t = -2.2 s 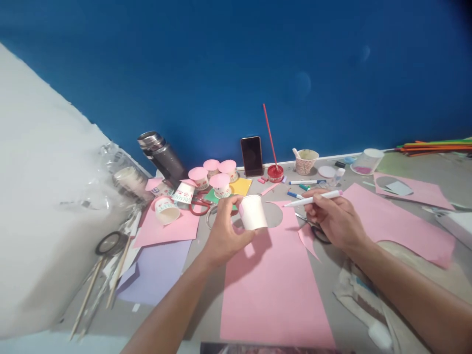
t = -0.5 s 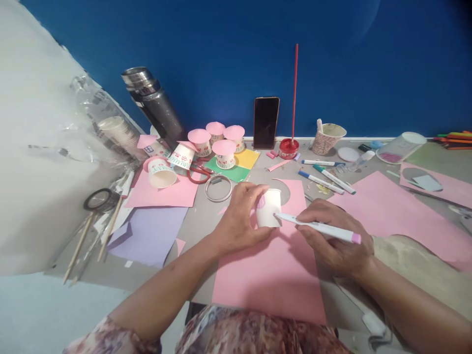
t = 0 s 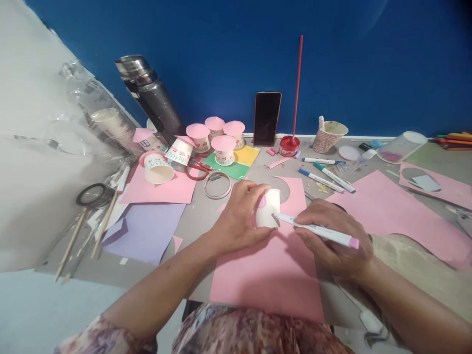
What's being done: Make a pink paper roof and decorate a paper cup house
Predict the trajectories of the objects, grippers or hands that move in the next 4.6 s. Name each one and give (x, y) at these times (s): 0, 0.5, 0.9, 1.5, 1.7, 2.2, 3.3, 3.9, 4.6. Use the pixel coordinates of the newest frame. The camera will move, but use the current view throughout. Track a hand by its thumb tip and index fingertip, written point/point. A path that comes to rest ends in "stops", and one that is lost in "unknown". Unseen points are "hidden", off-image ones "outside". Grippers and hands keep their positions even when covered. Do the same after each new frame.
white marker with pink end: (317, 230) (314, 230) (313, 234) (316, 230) (316, 228) (322, 225) (322, 228) (328, 225) (325, 228)
right hand: (299, 227)/(296, 226) (297, 226)/(292, 227) (295, 230)/(291, 234) (298, 225)/(294, 226) (298, 222)/(295, 225) (303, 218)/(300, 223) (303, 220)/(300, 227) (308, 218)/(305, 229) (307, 219)/(304, 230)

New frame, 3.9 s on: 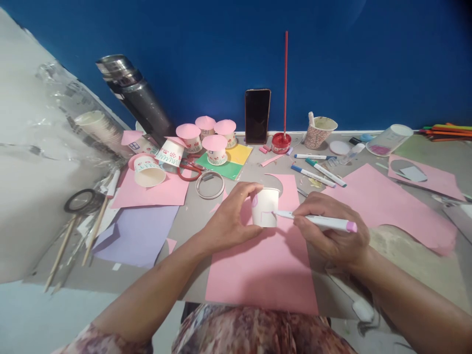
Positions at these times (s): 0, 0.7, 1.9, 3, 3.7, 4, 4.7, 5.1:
white marker with pink end: (316, 220) (313, 223) (313, 225) (313, 228) (306, 235) (312, 230) (302, 234) (312, 229)
right hand: (298, 214)/(295, 225) (296, 215)/(293, 227) (294, 219)/(291, 227) (293, 222)/(290, 229) (287, 226)/(286, 235) (293, 221)/(295, 236) (285, 227)/(283, 235) (293, 220)/(294, 234)

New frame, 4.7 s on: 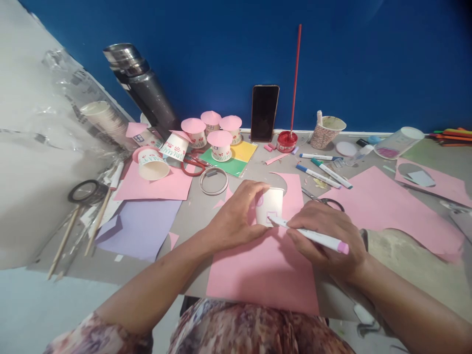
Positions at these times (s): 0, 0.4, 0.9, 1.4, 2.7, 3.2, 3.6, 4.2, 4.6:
white paper cup: (269, 207) (269, 206) (270, 208) (268, 206) (269, 208) (269, 209) (267, 205) (270, 201) (274, 219)
white marker with pink end: (309, 234) (318, 229) (317, 229) (314, 232) (315, 229) (313, 231) (314, 232) (316, 191) (313, 197)
left hand: (272, 225)/(274, 190) (272, 225)/(272, 190) (272, 225)/(274, 191) (271, 226)/(271, 190) (275, 229)/(272, 192) (275, 229)/(273, 193) (272, 225)/(270, 189) (267, 219)/(263, 182) (275, 240)/(276, 189)
right hand: (291, 226)/(289, 234) (299, 220)/(300, 233) (296, 221)/(295, 229) (293, 223)/(294, 236) (296, 221)/(294, 230) (294, 222)/(293, 234) (296, 223)/(295, 235) (297, 199)/(300, 179) (301, 198)/(297, 191)

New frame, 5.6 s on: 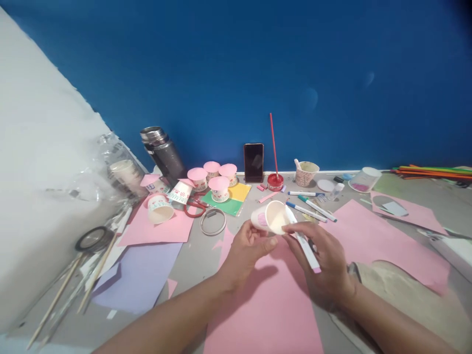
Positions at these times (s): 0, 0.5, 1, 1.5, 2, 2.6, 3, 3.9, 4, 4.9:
white paper cup: (271, 217) (254, 214) (264, 235) (263, 231) (256, 223) (252, 221) (254, 222) (256, 223) (255, 223) (260, 225)
white marker with pink end: (302, 242) (317, 232) (280, 227) (291, 219) (298, 218) (320, 193) (316, 201) (307, 217) stops
left hand: (279, 238)/(269, 226) (244, 228)/(240, 197) (259, 249)/(258, 210) (257, 245)/(256, 213) (253, 238)/(245, 208) (251, 233)/(240, 209) (255, 235)/(242, 210) (261, 235)/(245, 210) (258, 236)/(245, 209) (254, 235)/(249, 211)
right hand: (289, 236)/(286, 230) (303, 229)/(296, 223) (272, 257)/(275, 221) (281, 238)/(281, 213) (293, 223)/(286, 213) (328, 214)/(306, 202) unknown

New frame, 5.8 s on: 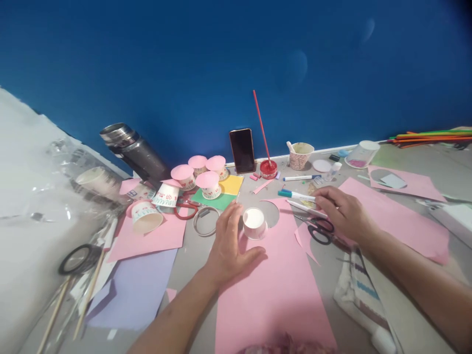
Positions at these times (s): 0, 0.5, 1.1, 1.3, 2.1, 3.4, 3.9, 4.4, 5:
white paper cup: (254, 223) (254, 223) (254, 223) (258, 223) (263, 226) (278, 248) stops
white marker with teal end: (304, 197) (303, 253) (329, 220) (328, 218) (347, 213) (355, 228) stops
teal marker cap: (285, 194) (270, 260) (238, 246) hidden hidden (250, 256) stops
left hand: (263, 248)/(242, 207) (276, 269)/(279, 256) (247, 242)/(245, 235) (264, 249)/(262, 221) (261, 244)/(252, 206) (274, 266)/(266, 220) stops
right hand: (319, 199)/(314, 204) (296, 269)/(289, 262) (308, 214)/(307, 225) (307, 213)/(306, 222) (323, 208)/(320, 213) (323, 229)/(322, 228) (324, 229)/(323, 230) (325, 231)/(322, 233) (328, 228)/(323, 229)

